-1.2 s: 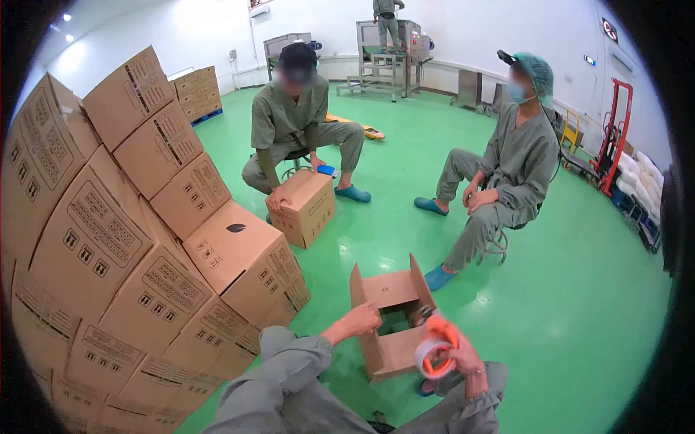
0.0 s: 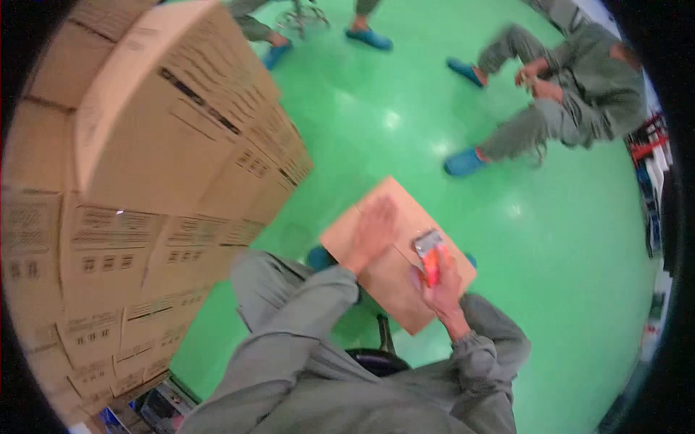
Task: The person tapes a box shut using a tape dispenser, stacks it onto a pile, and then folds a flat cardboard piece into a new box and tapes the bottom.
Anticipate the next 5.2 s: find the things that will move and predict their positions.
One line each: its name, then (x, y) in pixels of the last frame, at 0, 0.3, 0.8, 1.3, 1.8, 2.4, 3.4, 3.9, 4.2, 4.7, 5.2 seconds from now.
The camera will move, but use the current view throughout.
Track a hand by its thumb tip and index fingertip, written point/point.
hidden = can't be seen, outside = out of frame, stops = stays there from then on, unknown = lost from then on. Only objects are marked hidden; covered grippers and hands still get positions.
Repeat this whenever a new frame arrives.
brown cardboard box: (397, 255) (395, 256) (389, 251) (389, 251) (395, 259) (388, 242) (391, 258) hidden hidden hidden hidden
orange tape dispenser: (429, 258) (409, 265) (381, 237) (369, 234) (456, 320) (433, 297) (445, 308) (551, 293) hidden (542, 322) (332, 314)
left hand: (395, 229)/(393, 203) (397, 213)/(390, 209) (352, 175)/(342, 184) (350, 193)/(336, 200) (375, 198)/(357, 213) (355, 176)/(335, 189) (356, 194)/(339, 200) unknown
right hand: (421, 271)/(440, 242) (409, 282)/(414, 252) (393, 258)/(383, 222) (380, 253)/(365, 220) (457, 336)/(448, 309) (431, 311)/(429, 293) (503, 298)/(504, 274) (548, 306)/(548, 261) unknown

